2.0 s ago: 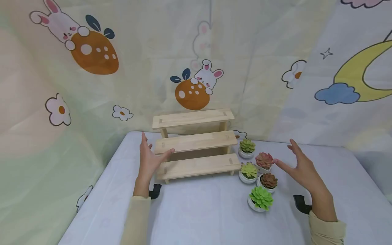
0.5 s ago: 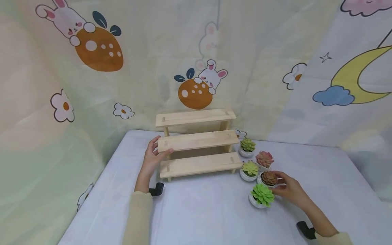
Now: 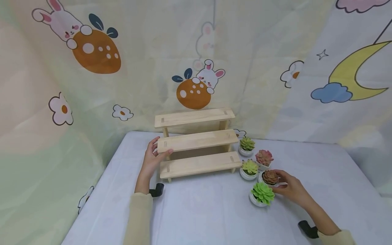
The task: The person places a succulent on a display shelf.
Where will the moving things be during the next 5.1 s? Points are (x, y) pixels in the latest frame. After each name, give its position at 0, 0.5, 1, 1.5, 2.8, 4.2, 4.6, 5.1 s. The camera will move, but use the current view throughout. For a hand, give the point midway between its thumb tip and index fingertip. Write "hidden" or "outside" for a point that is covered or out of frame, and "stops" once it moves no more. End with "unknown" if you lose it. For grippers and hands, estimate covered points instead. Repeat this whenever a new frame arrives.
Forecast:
brown succulent in round white pot: (269, 179) (276, 173) (274, 160) (258, 156) (217, 125) (180, 110) (172, 112) (170, 113)
right hand: (273, 182) (280, 175) (279, 162) (262, 158) (219, 127) (182, 110) (174, 113) (171, 114)

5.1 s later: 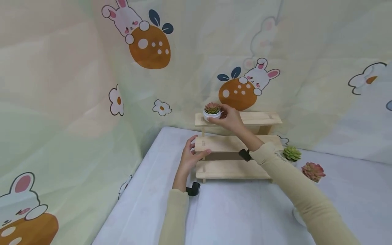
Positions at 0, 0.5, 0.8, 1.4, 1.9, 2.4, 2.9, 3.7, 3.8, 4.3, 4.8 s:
bright green succulent in round white pot: (298, 216) (298, 216) (298, 216) (298, 216) (298, 216) (298, 216) (298, 216) (312, 210) (312, 211) (313, 209) (322, 197)
right hand: (213, 113) (215, 115) (220, 116) (242, 121) (278, 141) (313, 171) (315, 199) (311, 210) (311, 210) (312, 209) (321, 198)

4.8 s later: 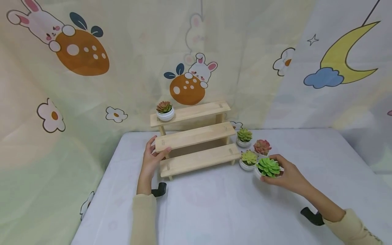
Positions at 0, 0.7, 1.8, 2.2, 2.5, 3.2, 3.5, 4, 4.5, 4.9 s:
bright green succulent in round white pot: (267, 169) (255, 146) (231, 118) (225, 110) (219, 106) (209, 103) (206, 103) stops
right hand: (266, 170) (256, 147) (232, 117) (225, 110) (220, 106) (209, 102) (206, 102) (206, 102) (206, 102) (212, 103)

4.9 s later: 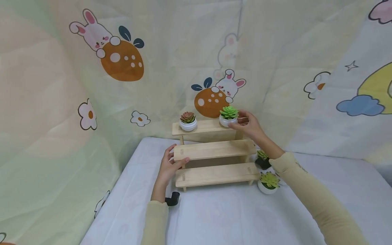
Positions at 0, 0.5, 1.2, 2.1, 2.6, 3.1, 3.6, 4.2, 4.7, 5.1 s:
pink succulent in square white pot: (284, 171) (284, 171) (284, 171) (284, 171) (284, 172) (285, 171) (291, 162) (272, 152) (252, 146) (238, 143)
right hand: (236, 117) (250, 123) (281, 139) (293, 173) (288, 175) (289, 175) (294, 165) (277, 153) (258, 146) (242, 143)

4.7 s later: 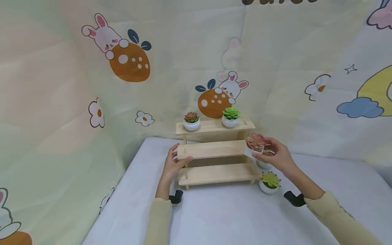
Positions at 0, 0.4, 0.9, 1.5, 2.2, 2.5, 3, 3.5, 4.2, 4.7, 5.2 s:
pink succulent in square white pot: (254, 146) (240, 143) (218, 140) (201, 141) (195, 142) stops
right hand: (260, 146) (244, 142) (222, 140) (204, 141) (199, 142) (199, 143) (199, 144) (210, 143) (240, 150) (264, 157) (277, 165)

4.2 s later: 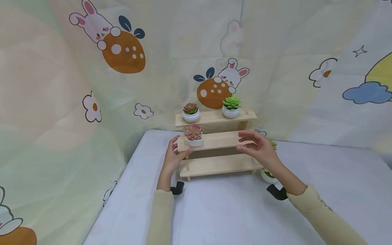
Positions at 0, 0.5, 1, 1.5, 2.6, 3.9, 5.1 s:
pale yellow-green succulent in round white pot: (269, 175) (269, 175) (269, 175) (269, 175) (273, 173) (276, 159) (258, 140)
right hand: (241, 141) (266, 148) (279, 156) (278, 164) (274, 173) (277, 159) (260, 140)

